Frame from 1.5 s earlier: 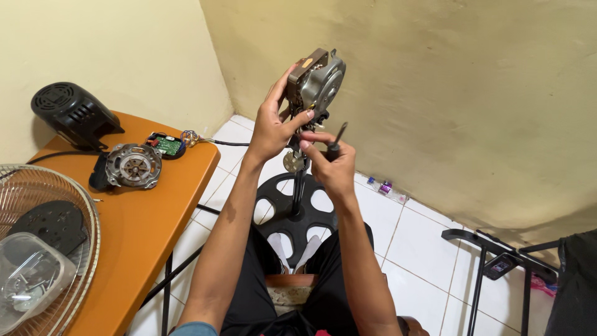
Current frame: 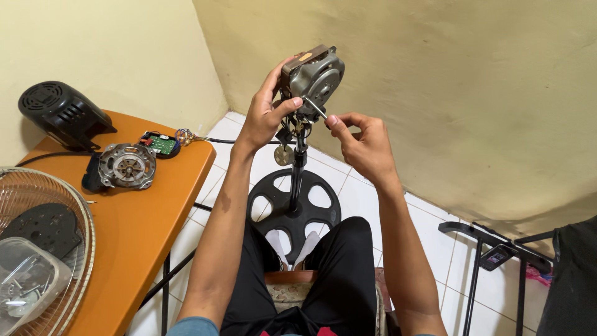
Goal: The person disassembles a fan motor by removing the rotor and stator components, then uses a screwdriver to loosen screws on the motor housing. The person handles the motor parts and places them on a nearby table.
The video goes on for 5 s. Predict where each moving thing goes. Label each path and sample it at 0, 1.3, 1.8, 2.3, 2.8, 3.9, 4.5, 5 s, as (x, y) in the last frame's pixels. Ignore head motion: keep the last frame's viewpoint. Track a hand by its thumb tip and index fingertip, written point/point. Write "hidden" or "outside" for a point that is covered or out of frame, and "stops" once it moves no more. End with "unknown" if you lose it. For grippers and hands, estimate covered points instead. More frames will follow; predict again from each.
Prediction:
black-handled screwdriver: (328, 119) (344, 119) (344, 120) (340, 122) (343, 119) (344, 110) stops
left hand: (300, 101)/(294, 58) (308, 100)/(305, 91) (306, 100)/(304, 99) (302, 100)/(304, 95) stops
right hand: (330, 118)/(330, 130) (336, 120)/(349, 113) (333, 121)/(346, 112) (332, 127)/(344, 116) (340, 113)/(336, 134) (349, 104)/(341, 124) (338, 114)/(346, 112) (342, 99)/(339, 127)

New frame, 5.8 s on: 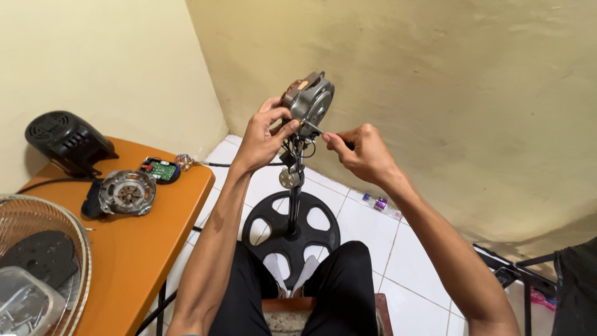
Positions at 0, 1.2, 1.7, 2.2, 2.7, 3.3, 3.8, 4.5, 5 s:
black-handled screwdriver: (328, 136) (342, 123) (339, 119) (342, 126) (343, 128) (342, 137) (328, 135) (325, 131) (343, 139)
left hand: (299, 122)/(296, 125) (310, 117)/(304, 120) (310, 115)/(303, 119) (306, 119)/(301, 120) (306, 122)/(302, 121) (306, 125)/(306, 125) (304, 125)/(301, 128) (302, 122)/(299, 125) (298, 125)/(298, 122)
right hand: (324, 136)/(331, 145) (350, 129)/(355, 133) (356, 113)/(356, 125) (353, 135)/(348, 128) (342, 135)/(342, 122) (342, 124)/(338, 148) (331, 136)/(329, 151) (326, 140)/(335, 138) (336, 146)/(341, 135)

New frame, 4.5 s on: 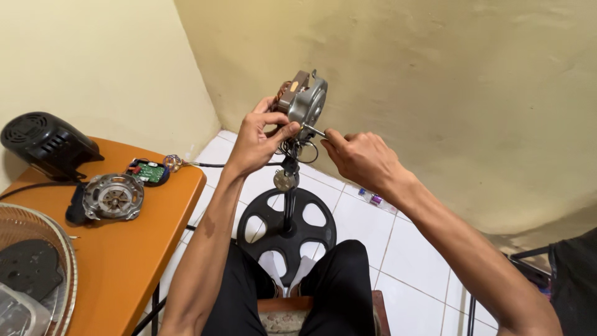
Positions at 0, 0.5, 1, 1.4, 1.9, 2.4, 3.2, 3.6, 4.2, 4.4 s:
black-handled screwdriver: (323, 135) (342, 144) (323, 157) (321, 154) (324, 163) (312, 163) (314, 158) (318, 155) (327, 144) (326, 144)
left hand: (298, 127)/(295, 129) (294, 130)/(294, 127) (287, 128)/(287, 126) (291, 125)/(293, 127) (297, 124)/(290, 131) (284, 122)/(286, 127) (287, 123)/(288, 131) (293, 125)/(294, 130) stops
right hand: (324, 146)/(334, 143) (334, 152)/(339, 140) (315, 162)/(316, 157) (325, 153)/(310, 153) (326, 157)/(311, 165) (312, 161)/(301, 160) (318, 149)/(303, 166) (327, 146)/(318, 161) (330, 131)/(322, 154) (326, 133)/(319, 155)

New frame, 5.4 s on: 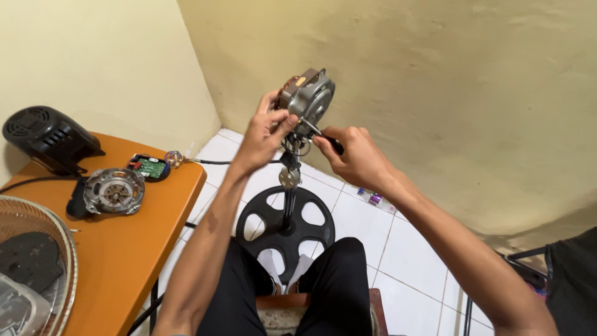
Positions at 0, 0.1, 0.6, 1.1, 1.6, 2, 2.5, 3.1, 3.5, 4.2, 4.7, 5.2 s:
black-handled screwdriver: (325, 137) (326, 138) (330, 145) (328, 146) (331, 148) (337, 152) (338, 182) (328, 147) (326, 147) (352, 111) (363, 94) (363, 93)
left hand: (296, 118)/(300, 124) (298, 119)/(299, 122) (295, 120)/(296, 119) (293, 118)/(297, 117) (295, 119)/(297, 116) (295, 119)/(297, 116) (295, 120)/(297, 118) (296, 122)/(298, 117) (296, 124)/(298, 116) (316, 132)/(313, 119) (318, 120)/(309, 121) (315, 121)/(311, 120)
right hand: (316, 139)/(320, 144) (316, 141)/(320, 144) (329, 149)/(329, 146) (320, 148)/(325, 140) (322, 153)/(329, 144) (327, 160)/(337, 148) (342, 191)/(332, 179) (326, 145)/(326, 137) (327, 145)/(324, 140) (327, 110)/(340, 102) (349, 90)/(350, 92) (348, 90)/(348, 90)

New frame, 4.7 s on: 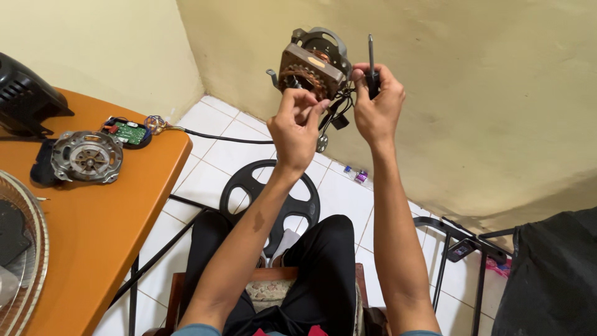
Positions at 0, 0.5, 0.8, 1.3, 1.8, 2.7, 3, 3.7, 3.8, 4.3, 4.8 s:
black-handled screwdriver: (372, 74) (372, 73) (353, 97) (317, 122) (328, 134) (335, 126) (337, 125) (325, 110) (325, 109) (316, 104) (320, 109)
metal fan motor: (314, 65) (312, 65) (310, 71) (307, 75) (313, 77) (316, 76) (317, 73) (311, 70) (311, 70) (309, 68) (307, 67)
left hand: (323, 100)/(313, 100) (319, 101)/(316, 99) (291, 95)/(292, 84) (296, 93)/(280, 72) (297, 106)/(291, 87) (307, 107)/(304, 97) (305, 111)/(304, 95) (306, 102)/(301, 95) (304, 103)/(300, 95) (303, 102)/(298, 96) (301, 99)/(290, 96)
right hand: (357, 69)/(358, 70) (356, 69)/(356, 69) (335, 97)/(334, 97) (316, 118)/(303, 101) (322, 136)/(329, 127) (325, 129)/(340, 143) (345, 128)/(321, 122) (325, 104)/(314, 123) (324, 103)/(313, 122) (317, 103)/(310, 122) (312, 107)/(315, 119)

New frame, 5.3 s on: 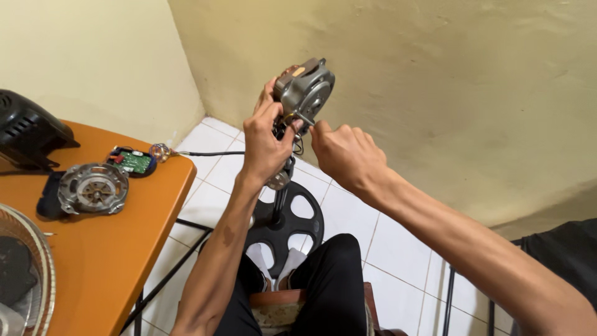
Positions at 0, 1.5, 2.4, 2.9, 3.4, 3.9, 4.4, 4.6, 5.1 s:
black-handled screwdriver: (310, 124) (333, 155) (328, 166) (326, 160) (320, 160) (325, 162) (331, 163) stops
left hand: (300, 120)/(286, 119) (303, 123)/(291, 112) (300, 125)/(288, 113) (297, 126)/(291, 111) (300, 126)/(293, 110) (275, 109)/(285, 105) (313, 149)/(291, 105) (304, 134)/(291, 110) (269, 119)/(268, 91)
right hand: (312, 135)/(325, 140) (323, 158)/(320, 150) (316, 165)/(319, 154) (314, 160)/(315, 149) (307, 159)/(312, 146) (312, 160)/(315, 147) (322, 160)/(323, 150) (324, 158)/(323, 150) (321, 163)/(320, 153)

